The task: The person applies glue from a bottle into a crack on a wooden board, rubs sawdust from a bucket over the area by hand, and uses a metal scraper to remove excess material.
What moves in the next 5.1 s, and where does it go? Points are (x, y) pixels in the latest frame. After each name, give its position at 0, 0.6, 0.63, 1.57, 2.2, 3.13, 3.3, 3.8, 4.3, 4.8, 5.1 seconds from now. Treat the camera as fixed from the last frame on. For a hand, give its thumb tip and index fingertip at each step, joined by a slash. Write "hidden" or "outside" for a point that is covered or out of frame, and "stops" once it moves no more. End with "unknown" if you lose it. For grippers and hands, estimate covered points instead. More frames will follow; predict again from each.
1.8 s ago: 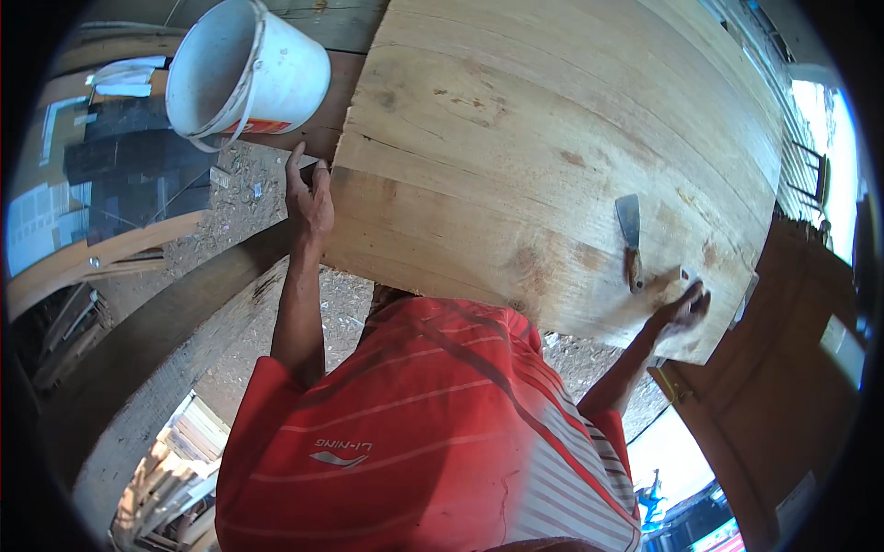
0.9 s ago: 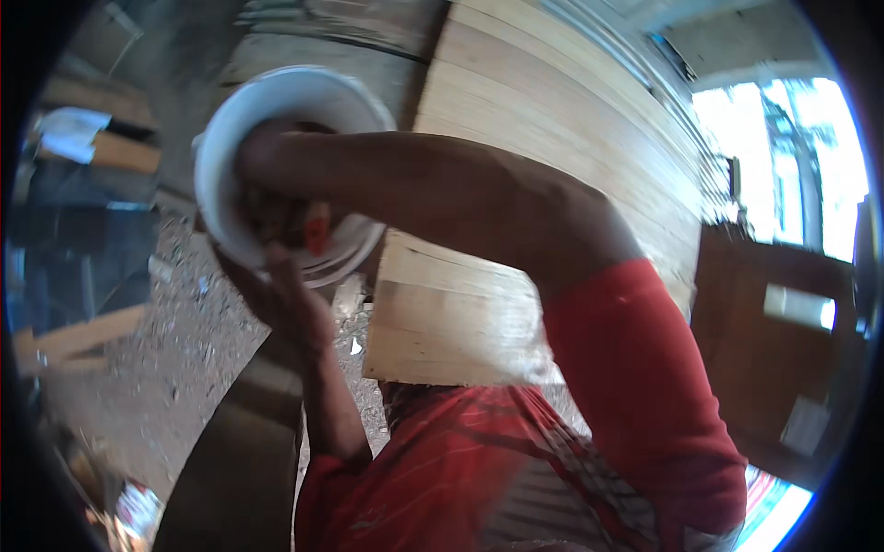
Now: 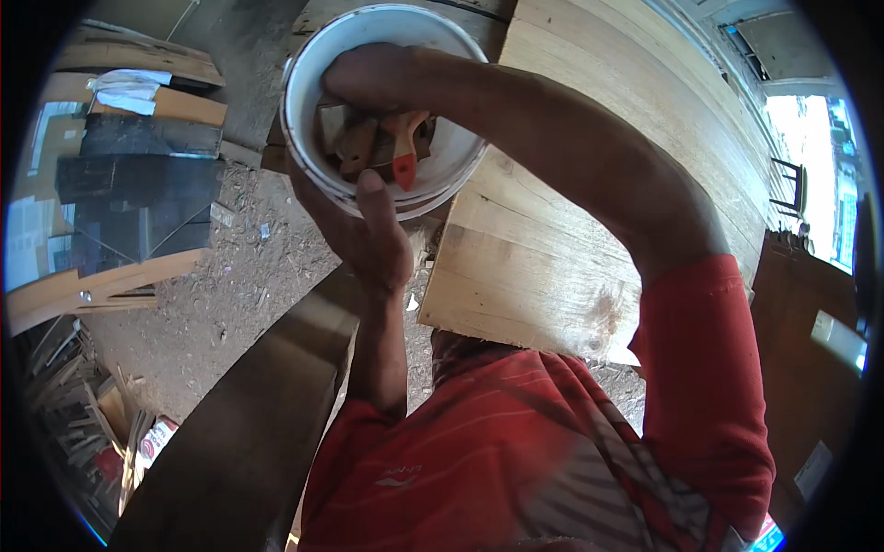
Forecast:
white plastic bucket: (385, 113) (373, 116) (374, 116) (344, 112) stops
left hand: (369, 175)/(296, 146) (348, 182)/(288, 158) (349, 183)/(288, 158) (277, 155)/(269, 144) (648, 209)/(636, 177) (686, 122)/(676, 94) (685, 122)/(675, 93) unknown
right hand: (331, 111)/(322, 103) (335, 114)/(326, 109) (335, 115)/(325, 110) (503, 63)/(496, 57) (789, 262)/(785, 263) (770, 214)/(768, 213) (769, 208)/(768, 206) stops

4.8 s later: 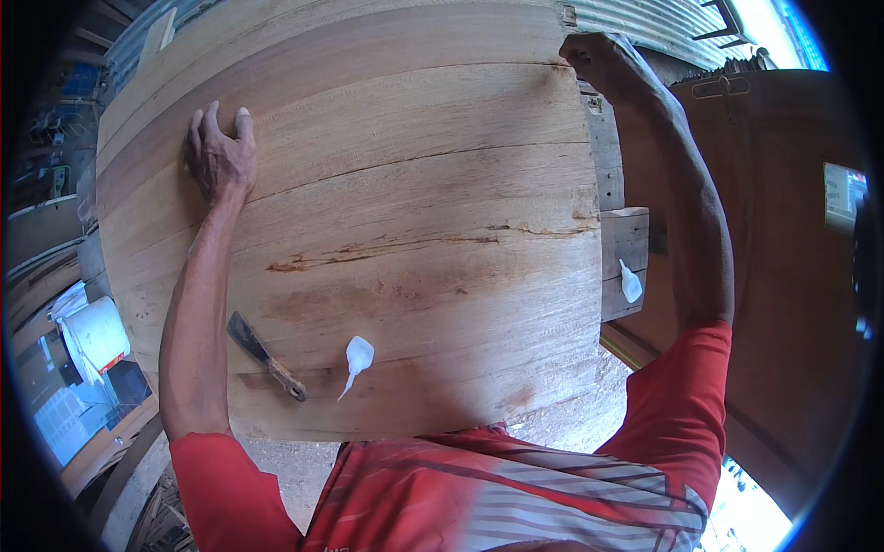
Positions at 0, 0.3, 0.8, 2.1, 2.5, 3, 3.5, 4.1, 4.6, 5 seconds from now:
right hand: (571, 53)/(570, 55) (570, 53)/(571, 55) (570, 55)/(566, 56) (543, 88)/(563, 55) (539, 82)/(567, 51) (525, 101)/(554, 64) (502, 77)/(539, 38) (493, 73)/(533, 37) (456, 100)/(508, 57) (478, 105)/(531, 65)

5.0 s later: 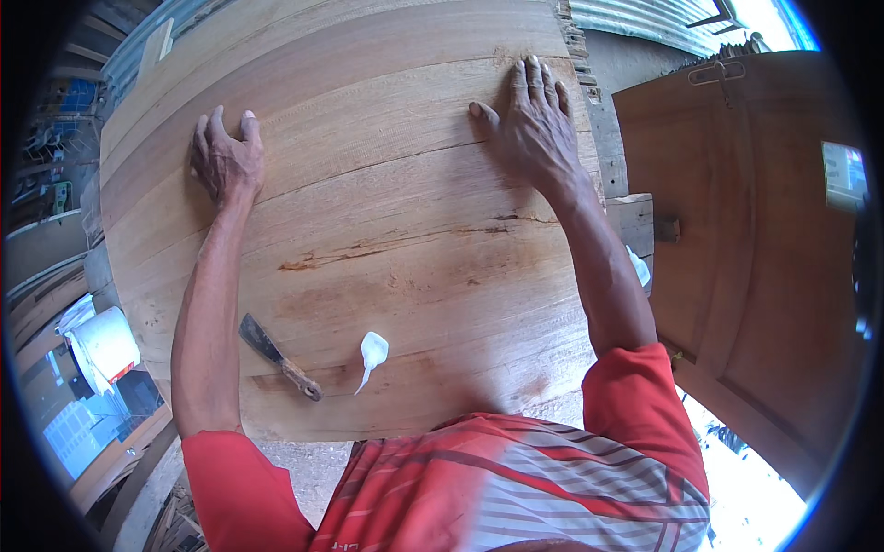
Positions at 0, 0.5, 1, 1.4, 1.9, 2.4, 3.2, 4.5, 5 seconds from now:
right hand: (480, 99)/(529, 59) (457, 101)/(507, 55) (472, 95)/(531, 61) (427, 96)/(486, 43) (415, 115)/(474, 55) (437, 133)/(499, 73) (502, 77)/(560, 51) (317, 121)/(331, 87) (77, 323)/(79, 313)

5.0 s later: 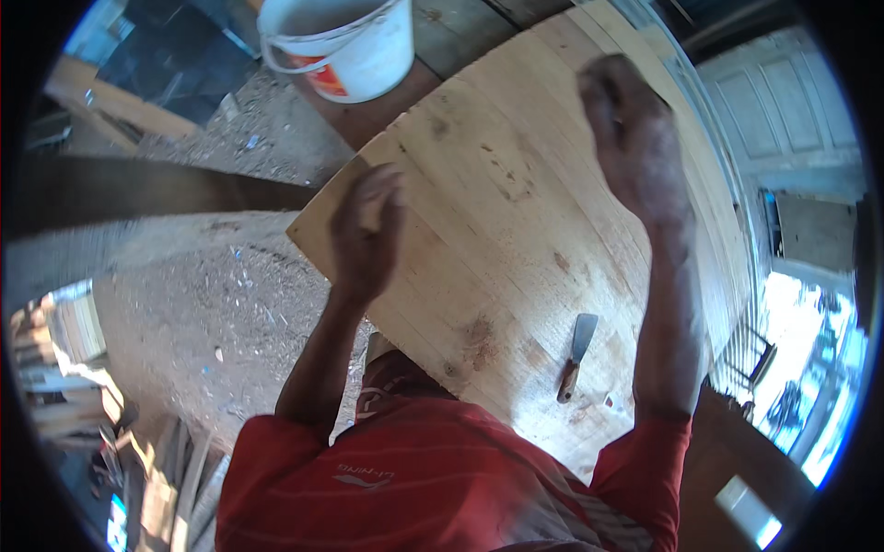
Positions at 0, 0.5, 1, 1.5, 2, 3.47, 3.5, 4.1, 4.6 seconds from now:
thin wooden strip: hidden hidden (482, 410) (482, 410) (482, 410) (497, 429) (504, 436) (641, 439) (695, 379)
left hand: (392, 200)/(386, 177) (317, 216)/(295, 198) (299, 258)/(290, 246) (523, 436)/(513, 418) (545, 441)/(533, 422) (539, 436)/(521, 415) (539, 435)/(522, 414) (536, 437)/(522, 420) (564, 475)/(554, 460)
right hand: (572, 83)/(577, 86) (543, 305)/(564, 276) (623, 473)/(630, 467) (544, 506)/(544, 505) (478, 481)/(472, 477) (494, 435)/(488, 434) (501, 445)/(495, 443) (632, 459)/(631, 454) (689, 405)/(690, 398)

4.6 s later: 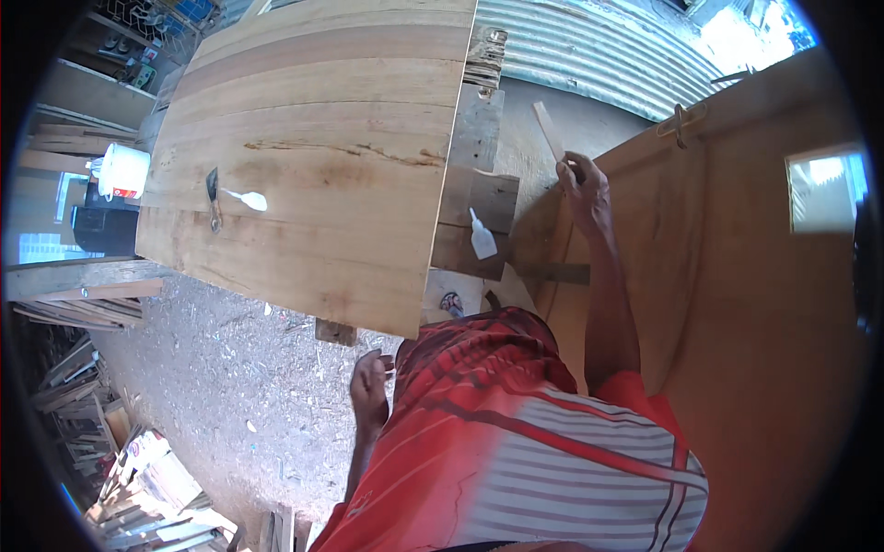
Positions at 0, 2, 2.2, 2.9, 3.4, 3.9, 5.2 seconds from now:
thin wooden strip: (551, 137) (489, 99) (479, 92) (477, 92) (477, 90) (478, 83) (487, 75)
left hand: (371, 360)/(371, 347) (430, 181)/(435, 170) (433, 180)/(435, 171) (435, 173)/(442, 165) (451, 92)/(424, 79) (450, 92)/(423, 82) (320, 319)/(298, 342)
right hand: (565, 171)/(570, 164) (519, 102)/(514, 103) (501, 100)/(495, 98) (498, 102)/(488, 94) (498, 100)/(487, 91) (497, 96)/(484, 86) (479, 146)/(481, 143)

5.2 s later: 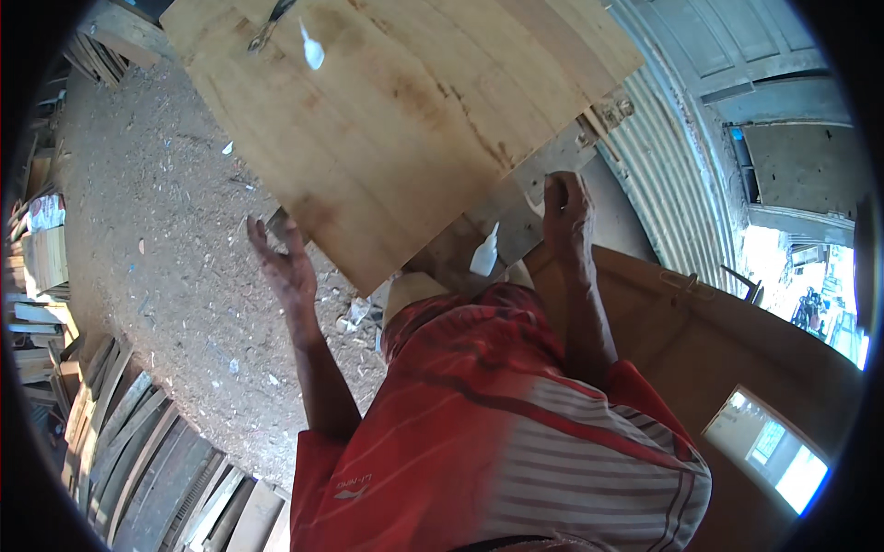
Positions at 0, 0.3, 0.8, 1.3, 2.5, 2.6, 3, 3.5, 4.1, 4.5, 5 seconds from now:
white plastic bucket: outside outside outside outside outside outside hidden (168, 16) (320, 122) (388, 91) (530, 34)
left hand: (290, 213)/(249, 216) (282, 203)/(241, 194) (220, 182)/(193, 175) (195, 77)/(192, 74) outside outside unknown
right hand: (549, 182)/(552, 181) (521, 230)/(533, 237) (494, 232)/(516, 235) (475, 243)/(506, 236) (385, 358)/(399, 365) (378, 359)/(386, 365) (381, 351)/(384, 358) (475, 316)/(475, 320) (554, 286)/(557, 282) (615, 160)/(613, 156) (631, 129)/(625, 125)

